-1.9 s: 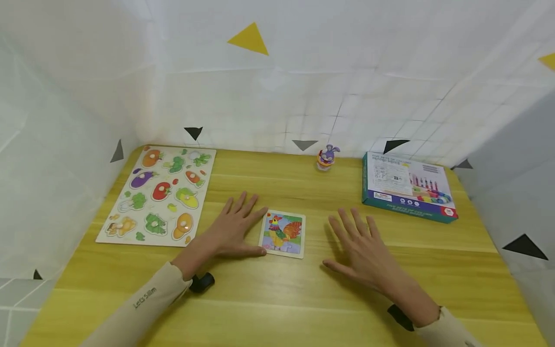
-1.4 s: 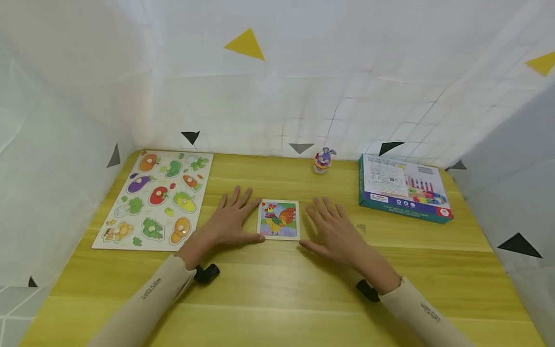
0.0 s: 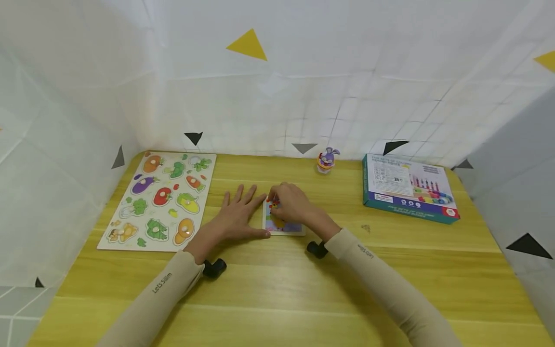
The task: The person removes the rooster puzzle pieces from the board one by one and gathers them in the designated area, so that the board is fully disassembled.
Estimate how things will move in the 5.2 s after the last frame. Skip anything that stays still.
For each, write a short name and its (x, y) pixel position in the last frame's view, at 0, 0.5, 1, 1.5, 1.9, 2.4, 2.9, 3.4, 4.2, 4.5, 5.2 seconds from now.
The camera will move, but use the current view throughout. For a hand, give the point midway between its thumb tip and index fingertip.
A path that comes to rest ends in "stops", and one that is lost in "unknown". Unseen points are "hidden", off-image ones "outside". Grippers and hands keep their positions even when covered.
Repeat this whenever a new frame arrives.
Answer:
jigsaw piece with rooster head: (272, 204) (272, 205) (272, 205) (270, 206) (271, 204) (284, 202) (304, 201) (314, 205) stops
right hand: (277, 206) (276, 206) (274, 206) (274, 204) (276, 201) (286, 203) (308, 203) (318, 205) (318, 206) (319, 203) (295, 208)

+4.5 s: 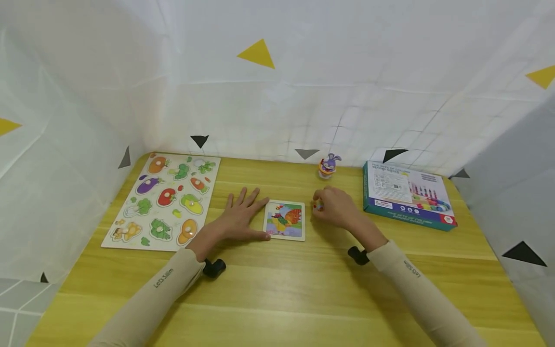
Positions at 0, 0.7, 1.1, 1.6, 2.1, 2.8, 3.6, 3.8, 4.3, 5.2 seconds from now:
jigsaw piece with rooster chest: (274, 219) (274, 219) (274, 219) (274, 219) (273, 218) (273, 216) (274, 215) (274, 215) (277, 214) (291, 216)
right hand: (320, 207) (297, 211) (288, 212) (278, 216) (276, 220) (276, 218) (276, 217) (276, 217) (277, 215) (294, 221)

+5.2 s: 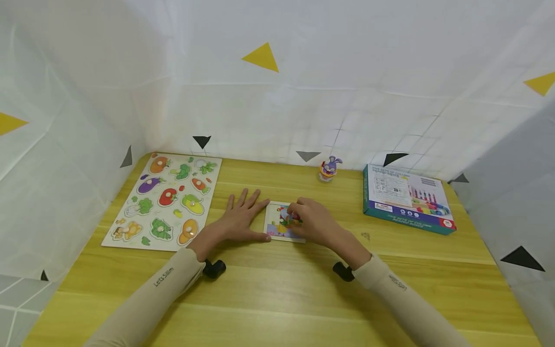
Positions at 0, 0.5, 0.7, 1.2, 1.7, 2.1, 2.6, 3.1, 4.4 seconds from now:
jigsaw piece with rooster chest: (292, 218) (308, 220) (312, 221) (316, 222) (316, 223) (316, 224) hidden hidden (321, 226)
right hand: (295, 223) (310, 223) (315, 225) (319, 227) (320, 228) (319, 227) (311, 226) (294, 227) (275, 229)

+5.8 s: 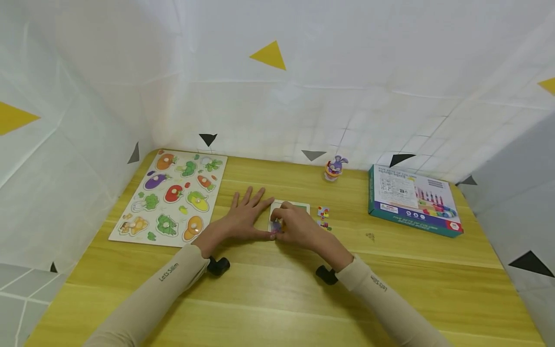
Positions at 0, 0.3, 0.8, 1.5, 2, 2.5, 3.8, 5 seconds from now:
purple corner jigsaw piece: (276, 227) (277, 227) (292, 231) (310, 235) (321, 240) (321, 240) hidden (321, 243)
right hand: (278, 230) (279, 229) (291, 234) (314, 238) (324, 244) (324, 243) (304, 225) (292, 211)

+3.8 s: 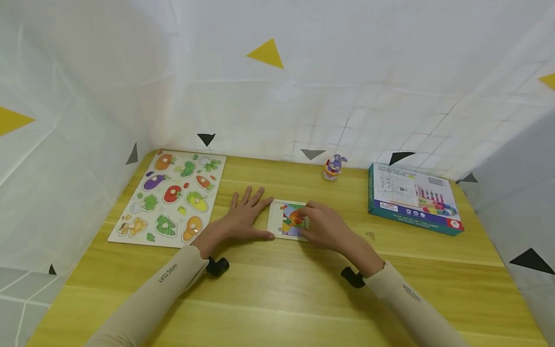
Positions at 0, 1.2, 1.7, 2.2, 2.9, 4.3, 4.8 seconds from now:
blue sky jigsaw piece: (289, 208) (287, 210) (286, 210) (287, 210) (288, 208) (312, 207) (325, 209)
right hand: (304, 224) (291, 211) (289, 211) (289, 210) (288, 210) (312, 210) (325, 213)

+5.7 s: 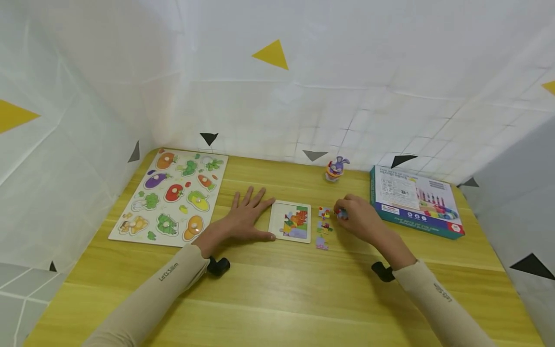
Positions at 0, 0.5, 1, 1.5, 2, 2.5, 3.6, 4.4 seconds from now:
right hand: (342, 216) (341, 216) (342, 216) (340, 214) (329, 214) (315, 214) (294, 218) (291, 222)

